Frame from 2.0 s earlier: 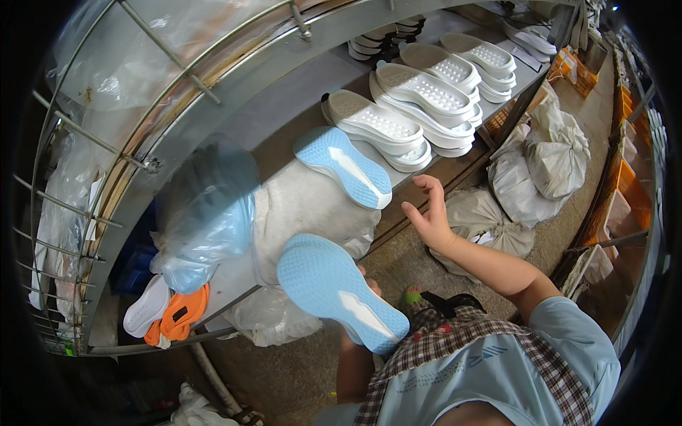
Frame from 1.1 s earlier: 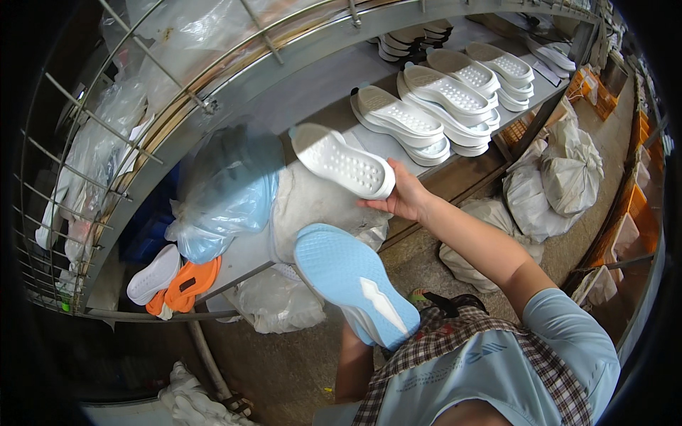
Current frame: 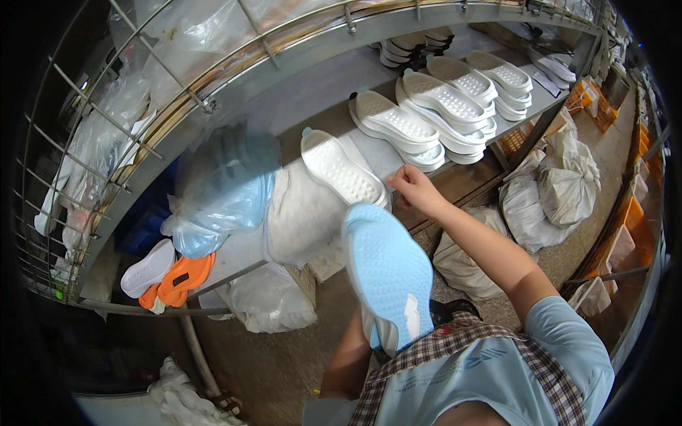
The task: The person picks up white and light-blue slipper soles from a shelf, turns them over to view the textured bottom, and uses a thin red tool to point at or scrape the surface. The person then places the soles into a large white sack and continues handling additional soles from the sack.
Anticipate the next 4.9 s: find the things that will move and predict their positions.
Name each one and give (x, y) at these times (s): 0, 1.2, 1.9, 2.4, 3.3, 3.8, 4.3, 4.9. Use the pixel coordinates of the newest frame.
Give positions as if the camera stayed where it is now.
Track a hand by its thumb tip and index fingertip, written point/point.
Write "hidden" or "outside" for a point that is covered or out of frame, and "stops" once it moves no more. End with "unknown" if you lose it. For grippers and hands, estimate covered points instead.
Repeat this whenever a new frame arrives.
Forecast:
white sole with light-blue tread: (390, 277) (376, 234) (612, 266) (637, 297) (628, 261) (623, 264) (627, 270) (632, 277)
white sole with light-blue tread: (368, 304) (362, 273) hidden hidden (529, 234) (540, 238) (538, 238) (527, 238)
left hand: (378, 273)/(394, 263) (363, 234)/(395, 225) (506, 223)/(532, 220) (548, 244)/(568, 244) (529, 226)/(552, 231) (539, 238)/(561, 247) (537, 243)/(557, 254) (527, 245)/(541, 244)
right hand: (386, 182)/(391, 184) (484, 104)/(488, 93) (505, 331)/(552, 268) (522, 343)/(581, 281) (603, 312)/(589, 271) (600, 316)/(589, 277) unknown

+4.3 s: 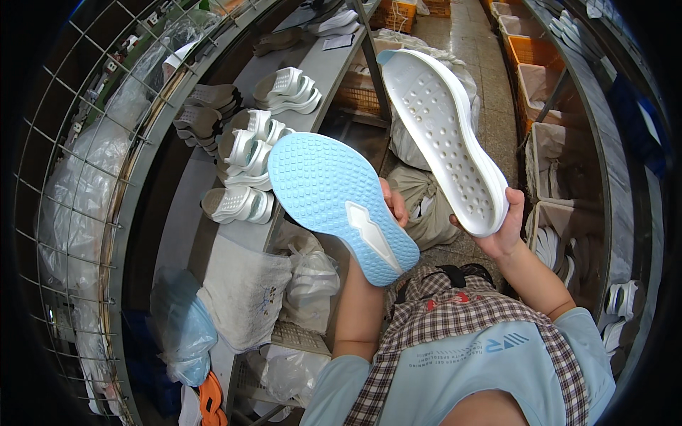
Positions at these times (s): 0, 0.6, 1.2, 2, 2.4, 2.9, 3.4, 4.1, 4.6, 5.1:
white sole with light-blue tread: (452, 137) (455, 140) (552, 149) (610, 151) (616, 130) stops
white sole with light-blue tread: (343, 206) (350, 208) (412, 189) (440, 189) (471, 173) (477, 157) (435, 175) (453, 197) (436, 198) (432, 176)
thin red pen-like tool: hidden hidden hidden hidden hidden hidden hidden hidden (490, 115) (527, 166)
left hand: (347, 209)/(382, 196) (354, 213)/(375, 195) (413, 192)/(429, 179) (443, 184)/(456, 188) (465, 169)/(489, 174) (473, 157)/(497, 158) (431, 169)/(469, 175) (465, 189)/(488, 223) (444, 188)/(461, 193) (431, 189)/(405, 171)

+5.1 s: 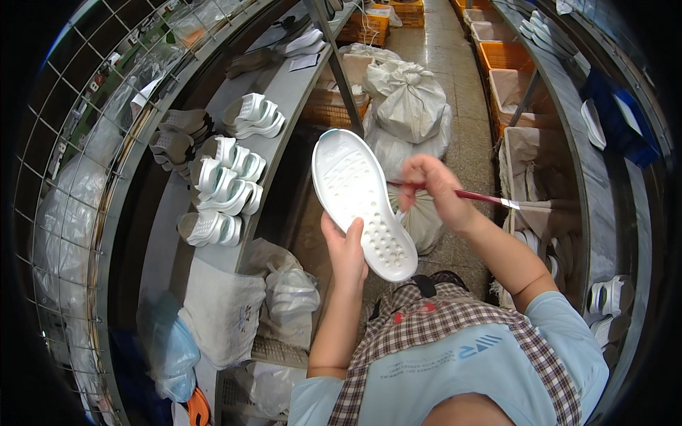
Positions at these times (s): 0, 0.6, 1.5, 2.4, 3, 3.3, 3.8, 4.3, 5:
white sole with light-blue tread: (362, 204) (358, 213) (357, 233) (327, 238) (315, 243) (281, 250) (183, 242) (191, 223) (187, 224)
thin red pen-like tool: (453, 193) (412, 227) (449, 222) (429, 225) (398, 221) (369, 252) (326, 248) (357, 222) (311, 156)
left hand: (359, 219)/(337, 201) (356, 232)/(329, 212) (342, 244)/(311, 244) (316, 248)/(302, 233) (303, 251)/(297, 239) (274, 260)/(267, 251) (174, 248)/(172, 242) (181, 238)/(185, 238) (318, 244)/(296, 235)
right hand: (414, 178)/(405, 179) (382, 215)/(395, 215) (428, 199)/(418, 195) (403, 204)/(394, 198) (361, 203)/(356, 199) (339, 262)/(332, 249) (305, 255)/(301, 235) (336, 221)/(336, 213) (283, 130)/(291, 129)

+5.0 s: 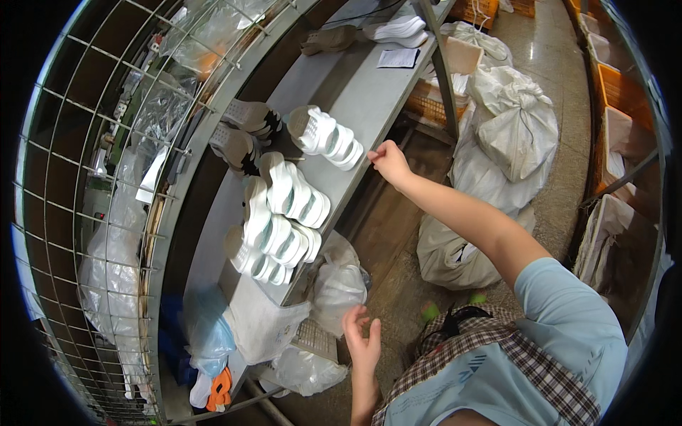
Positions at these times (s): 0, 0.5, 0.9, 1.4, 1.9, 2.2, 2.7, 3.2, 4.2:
thin red pen-like tool: (396, 213) (380, 153) (461, 217) (469, 306) (469, 323) (470, 324) (468, 319) (468, 316) hidden
white sole with lilac tread: (337, 152) (346, 157) (391, 171) (401, 218) (390, 239) (387, 242) (386, 247) (388, 247) (347, 169)
white sole with light-blue tread: (327, 142) (333, 146) (372, 187) (384, 231) (376, 263) (373, 268) (366, 263) (368, 260) (361, 294)
white sole with light-blue tread: (313, 129) (317, 133) (350, 205) (369, 245) (363, 256) (359, 263) (353, 275) (354, 272) (344, 309)
left hand: (375, 320)/(357, 306) (364, 281)/(351, 266) (346, 188)/(374, 175) (394, 219)/(416, 204) (387, 231)/(414, 216) (384, 233)/(409, 218) (385, 237)/(424, 238) (383, 241)/(416, 232) (360, 284)/(385, 270)
right hand: (369, 153)/(380, 152) (369, 157)/(382, 150) (443, 215)/(459, 198) (442, 320)/(454, 306) (442, 337)/(450, 329) (441, 338)/(450, 329) (435, 337)/(459, 325) (439, 337)/(462, 321) (401, 158)/(382, 160)

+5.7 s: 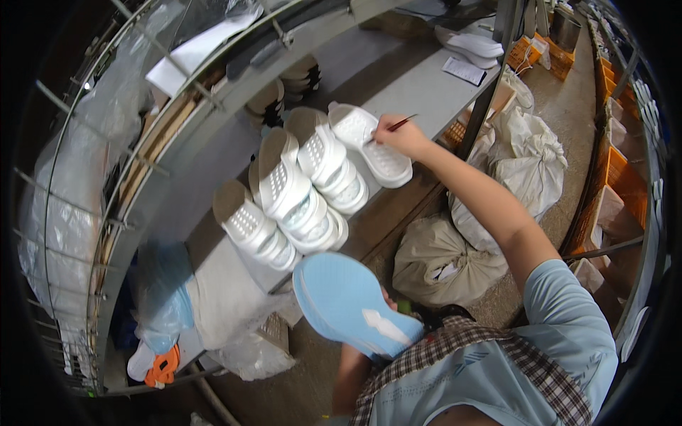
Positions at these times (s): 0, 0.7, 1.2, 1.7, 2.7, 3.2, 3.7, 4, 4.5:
thin red pen-like tool: (392, 128) (527, 293) (527, 308) (501, 300) (514, 302) (519, 302) (517, 285) (520, 285) hidden
white sole with light-blue tread: (354, 304) (441, 267) (468, 263) (454, 247) (544, 234) (476, 258) (499, 273) (500, 283) (508, 252)
white sole with light-blue tread: hidden hidden hidden (428, 267) (439, 265) (450, 269) (485, 244) (485, 253) (487, 265)
left hand: (354, 294)/(378, 294) (433, 248)/(473, 223) (450, 239)/(491, 212) (446, 223)/(476, 211) (421, 242)/(475, 213) (454, 239)/(480, 236) (482, 261)/(456, 221) (482, 264)/(461, 226) (493, 245)/(483, 216)
right hand: (374, 131)/(380, 132) (509, 293)/(508, 289) (477, 346)/(523, 308) (466, 328)/(502, 301) (565, 296)/(552, 259) (499, 315)/(510, 290) (492, 296)/(517, 254) (494, 295)/(519, 258) (520, 274)/(537, 236)

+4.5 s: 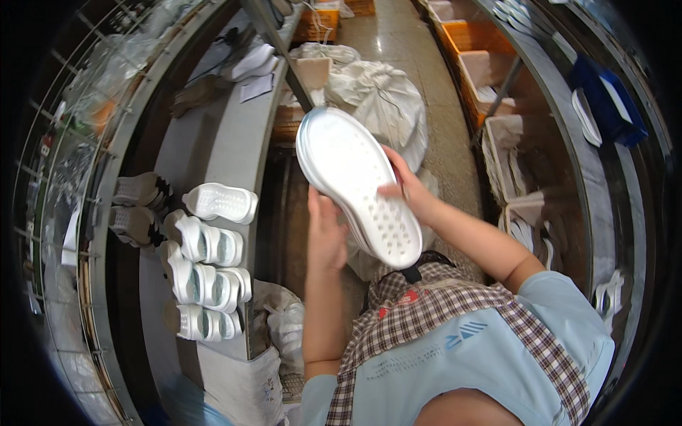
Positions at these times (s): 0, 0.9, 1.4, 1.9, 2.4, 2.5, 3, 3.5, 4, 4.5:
white sole with light-blue tread: (586, 117) (586, 117) (586, 117) (586, 117) (586, 117) (586, 117) (586, 117) (586, 117) (586, 120) (602, 135)
thin red pen-like tool: hidden hidden (569, 248) (565, 256) (573, 232) (578, 222) (586, 218) (587, 208) (593, 145) hidden
white sole with light-blue tread: (358, 186) (465, 161) (574, 104) (585, 110) (548, 87) (548, 92) (566, 105) (565, 107) (568, 106) (548, 102)
white sole with light-blue tread: (350, 211) (516, 173) (603, 120) (602, 122) (578, 101) (579, 105) (592, 111) (586, 114) (588, 109) (588, 109)
left hand: (332, 195)/(319, 181) (468, 179)/(452, 154) (573, 108)/(569, 105) (586, 108)/(583, 101) (548, 92)/(536, 80) (548, 97)/(537, 85) (564, 111)/(556, 101) (562, 106)/(554, 104) (563, 111)/(558, 112) (546, 119)/(544, 103)
right hand: (379, 192)/(376, 152) (490, 163)/(499, 144) (562, 237)/(563, 236) (558, 246)/(559, 246) (567, 222)/(566, 219) (572, 213)/(571, 208) (579, 208)/(580, 203) (581, 197)/(583, 193) (593, 141)/(601, 149) (594, 182)/(601, 176)

